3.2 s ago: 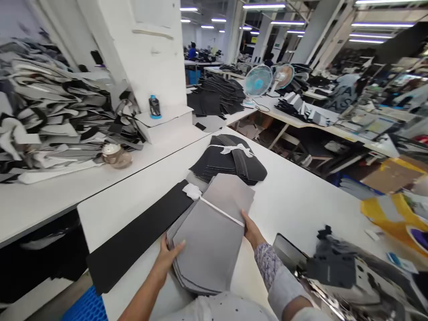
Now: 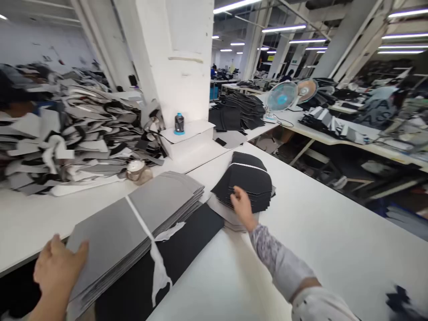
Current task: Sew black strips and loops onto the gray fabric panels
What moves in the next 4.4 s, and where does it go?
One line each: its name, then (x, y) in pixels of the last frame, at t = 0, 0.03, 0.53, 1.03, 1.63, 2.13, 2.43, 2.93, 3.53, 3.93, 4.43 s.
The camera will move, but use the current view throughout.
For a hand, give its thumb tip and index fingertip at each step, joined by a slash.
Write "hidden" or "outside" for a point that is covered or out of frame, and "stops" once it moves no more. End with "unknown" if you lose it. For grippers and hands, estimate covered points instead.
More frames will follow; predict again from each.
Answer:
tied bundle of gray-black fabric panels: (134, 227) (133, 226) (199, 194) (199, 194) (199, 194) (199, 194) (199, 194) (199, 194) (199, 194) (199, 194) hidden
tied bundle of gray-black fabric panels: (246, 180) (244, 178) (244, 180) (242, 179) (258, 167) (142, 209) (132, 225) (140, 217) stops
tied bundle of gray fabric panels: (231, 217) (231, 217) (231, 217) (231, 217) (231, 217) (231, 217) (231, 217) (240, 192) (261, 204) (275, 204) (137, 195)
left hand: (99, 234)/(76, 228) (109, 226)/(91, 219) (150, 190)/(141, 190) (237, 209)/(244, 191) (241, 171)/(255, 163) (30, 243)/(11, 241) (123, 256)/(115, 235) (146, 230)/(154, 219) (241, 196)/(233, 189) (242, 195)/(244, 203) (101, 241)/(128, 211)
right hand: (231, 196)/(233, 189) (241, 190)/(243, 183) (263, 172)/(260, 179) (258, 174)/(258, 176) unknown

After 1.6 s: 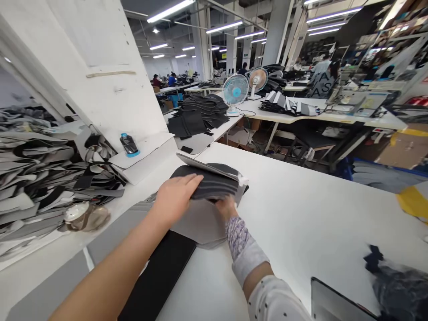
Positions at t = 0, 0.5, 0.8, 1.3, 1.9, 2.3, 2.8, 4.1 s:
tied bundle of gray-black fabric panels: (206, 180) (50, 297) (68, 306) (83, 287) stops
tied bundle of gray fabric panels: (204, 221) (204, 221) (204, 221) (206, 206) (232, 211) (239, 212) hidden (105, 249)
left hand: (184, 194)/(200, 178) outside outside (88, 306)/(102, 282) (208, 211)/(201, 205) (207, 211)/(215, 217) outside (91, 214)/(72, 211)

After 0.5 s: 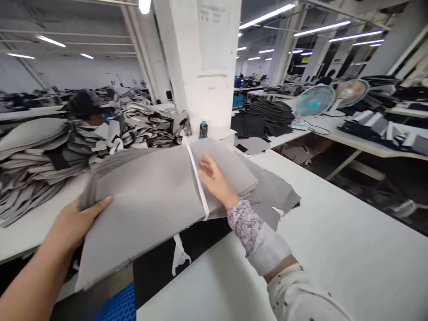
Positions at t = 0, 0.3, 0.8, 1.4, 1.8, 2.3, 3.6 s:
tied bundle of gray-black fabric panels: (171, 196) (161, 210) (167, 205) stops
tied bundle of gray fabric panels: (274, 194) (274, 194) (251, 192) (285, 203) (294, 201) (93, 190) (177, 168)
left hand: (107, 204)/(97, 202) (153, 232)/(150, 215) (171, 216)/(177, 208) (256, 201)/(249, 194) (257, 200)/(260, 209) (147, 207)/(162, 193) (174, 166)/(165, 160)
right hand: (203, 176)/(206, 158) (197, 224)/(195, 207) (256, 199)/(255, 195) (305, 211)/(302, 214) (290, 197)/(293, 194) (188, 133)/(183, 125) (171, 182)/(172, 178)

